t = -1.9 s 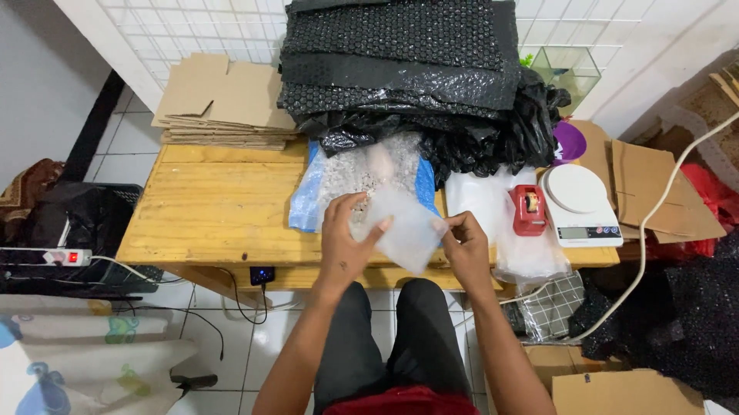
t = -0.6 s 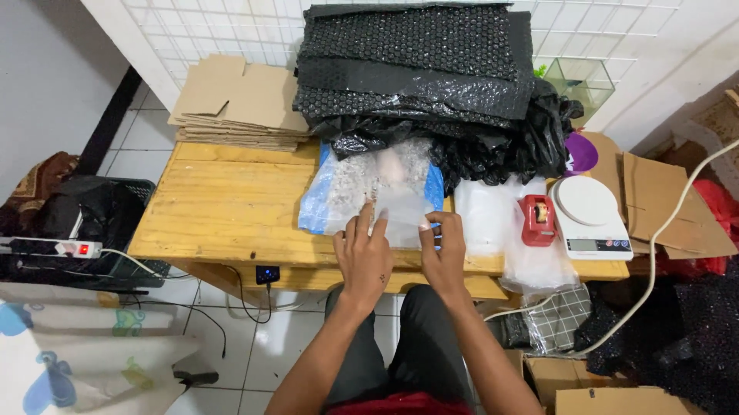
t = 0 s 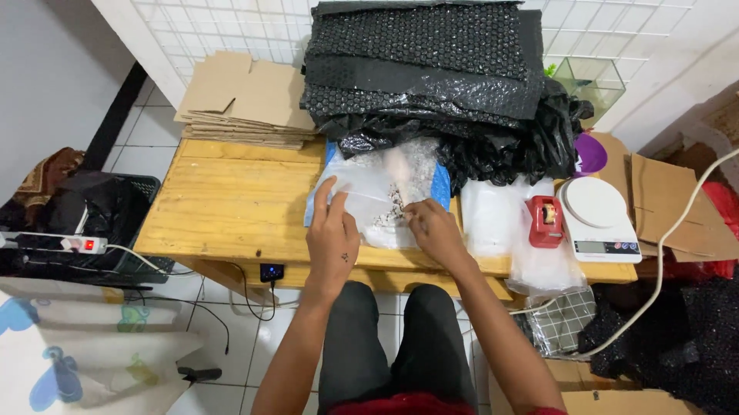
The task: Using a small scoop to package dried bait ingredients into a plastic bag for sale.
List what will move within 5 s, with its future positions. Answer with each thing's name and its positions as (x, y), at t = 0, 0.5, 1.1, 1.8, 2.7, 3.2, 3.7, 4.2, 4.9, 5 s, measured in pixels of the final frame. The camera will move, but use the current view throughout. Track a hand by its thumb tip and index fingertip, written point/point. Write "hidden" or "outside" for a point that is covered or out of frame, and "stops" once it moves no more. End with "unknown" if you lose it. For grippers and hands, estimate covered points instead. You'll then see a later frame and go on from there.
small clear plastic bag: (363, 193) (362, 186) (361, 182) (358, 192) (353, 190) (352, 177) (373, 179) (384, 182) (374, 174) (365, 175)
pale pink plastic scoop: (398, 171) (398, 171) (412, 171) (421, 198) (397, 197) (422, 194) (452, 175) (426, 169) (447, 174) (444, 186)
left hand: (341, 212)/(349, 195) (339, 202)/(342, 182) (332, 201)/(341, 177) (336, 198)/(343, 178) (331, 198)/(334, 174) (333, 191)/(335, 165) (356, 189)/(358, 163) (384, 185)/(383, 163) (361, 183)/(358, 159) (352, 182)/(351, 158)
right hand: (412, 218)/(405, 211) (405, 209)/(402, 200) (428, 186)/(419, 171) (441, 197)/(440, 187) (412, 190)/(410, 192) (447, 197)/(444, 198) (487, 181)/(482, 183) (453, 158)/(450, 160) (476, 174)/(471, 176) (471, 186)/(469, 187)

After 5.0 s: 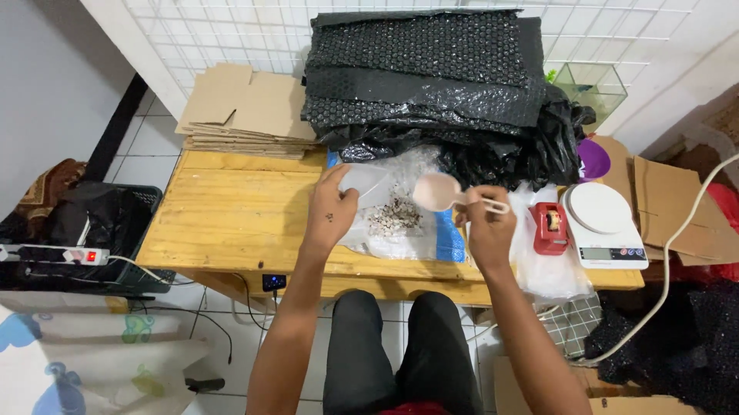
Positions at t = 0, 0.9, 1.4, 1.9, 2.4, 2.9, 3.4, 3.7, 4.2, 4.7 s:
small clear plastic bag: (366, 184) (362, 186) (367, 187) (388, 191) (390, 192) (378, 183) (371, 182) (371, 179) (371, 174) (387, 185)
pale pink plastic scoop: (446, 195) (405, 199) (437, 199) (447, 175) (415, 175) (446, 174) (421, 218) (401, 213) (417, 207) (453, 198)
left hand: (354, 193)/(351, 167) (347, 203)/(343, 171) (352, 196)/(348, 167) (375, 200)/(371, 170) (386, 199)/(377, 171) (371, 195)/(361, 163) (364, 196)/(356, 162) (362, 193)/(353, 158) (359, 190)/(353, 151) (373, 200)/(370, 165)
right hand: (474, 194)/(471, 195) (420, 195)/(418, 195) (468, 202)/(462, 202) (484, 175)/(473, 176) (427, 169)/(426, 171) (470, 176)/(467, 175) (442, 207)/(437, 213) (422, 207)/(419, 212) (443, 209)/(436, 211) (486, 201)/(475, 202)

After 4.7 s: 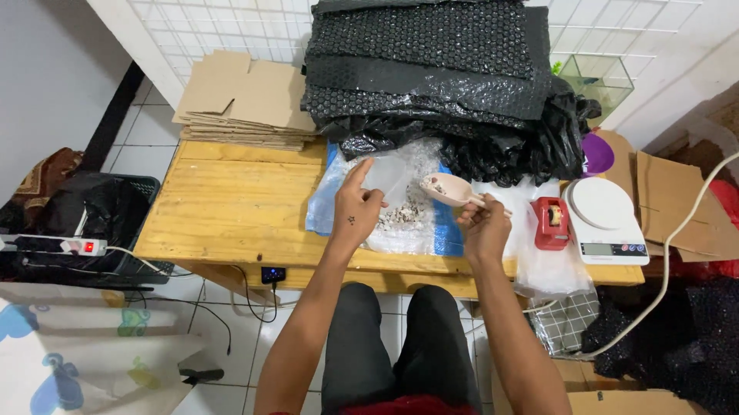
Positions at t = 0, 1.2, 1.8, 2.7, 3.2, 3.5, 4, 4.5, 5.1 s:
small clear plastic bag: (388, 179) (386, 187) (371, 175) (366, 168) (391, 182) (395, 188) (399, 189) (389, 190) (385, 175)
pale pink plastic scoop: (455, 193) (404, 176) (421, 207) (425, 196) (458, 171) (436, 164) (428, 165) (419, 166) (411, 196)
left hand: (374, 194)/(371, 158) (373, 193)/(369, 163) (358, 189)/(353, 155) (354, 183)/(346, 145) (381, 195)/(377, 160) (391, 196)/(381, 162) (390, 197)/(381, 163) (375, 196)/(371, 162) (369, 189)/(368, 149)
right hand: (488, 196)/(477, 197) (411, 184)/(407, 175) (439, 202)/(436, 207) (452, 202)/(448, 204) (495, 174)/(488, 174) (468, 155)/(462, 158) (441, 160)/(439, 163) (439, 170)/(437, 164) (423, 205)/(423, 199)

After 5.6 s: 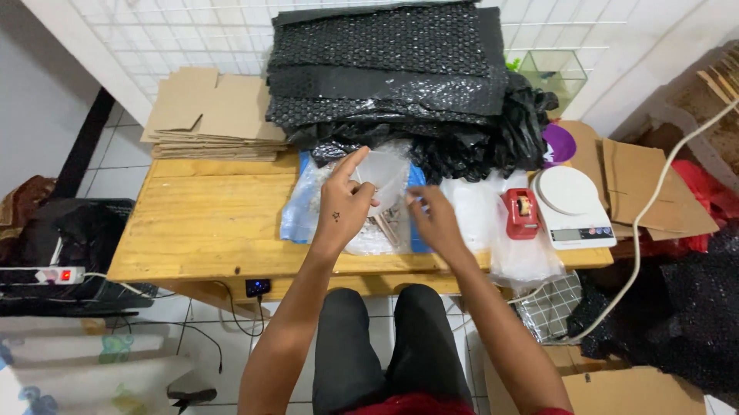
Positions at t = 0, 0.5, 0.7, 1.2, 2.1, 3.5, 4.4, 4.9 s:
small clear plastic bag: (386, 178) (436, 204) (452, 217) (494, 231) (541, 247) (562, 234) (587, 192) (589, 178)
left hand: (364, 191)/(367, 150) (416, 202)/(436, 182) (428, 205)/(450, 204) (485, 213)/(500, 215) (538, 217)/(545, 215) (561, 207)/(567, 206) (591, 178)/(607, 171) (588, 166)/(587, 154)
right hand: (414, 201)/(407, 189) (461, 191)/(455, 165) (474, 200)/(465, 179) (536, 227)/(530, 215) (603, 240)/(588, 233) (632, 193)/(627, 189) (623, 189)/(611, 177) (633, 173)/(605, 159)

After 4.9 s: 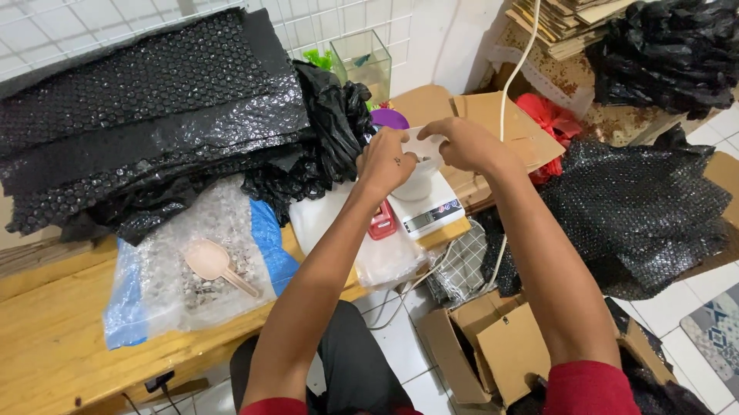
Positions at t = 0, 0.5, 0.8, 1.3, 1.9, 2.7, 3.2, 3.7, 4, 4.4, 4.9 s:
pale pink plastic scoop: (214, 263) (214, 263) (214, 263) (214, 263) (214, 263) (206, 259) (219, 261) (209, 256) (245, 254) (269, 245) (362, 212)
left hand: (406, 152)/(406, 137) (407, 152)/(410, 140) (405, 149)/(412, 141) (407, 150)/(412, 136) (297, 234)/(303, 224) (168, 297)/(175, 286) (162, 299)/(156, 269) (158, 300)/(150, 267) (151, 283)/(131, 256) (241, 267)/(226, 234) (345, 234)/(325, 196)
right hand: (443, 148)/(419, 139) (426, 147)/(414, 141) (423, 145)/(417, 142) (435, 136)/(433, 125) (330, 261)/(333, 258) (230, 287)/(221, 272) (236, 260)/(223, 250) (235, 257)/(230, 247) (280, 253)/(270, 246) (309, 245)/(296, 238) (378, 214)/(369, 192)

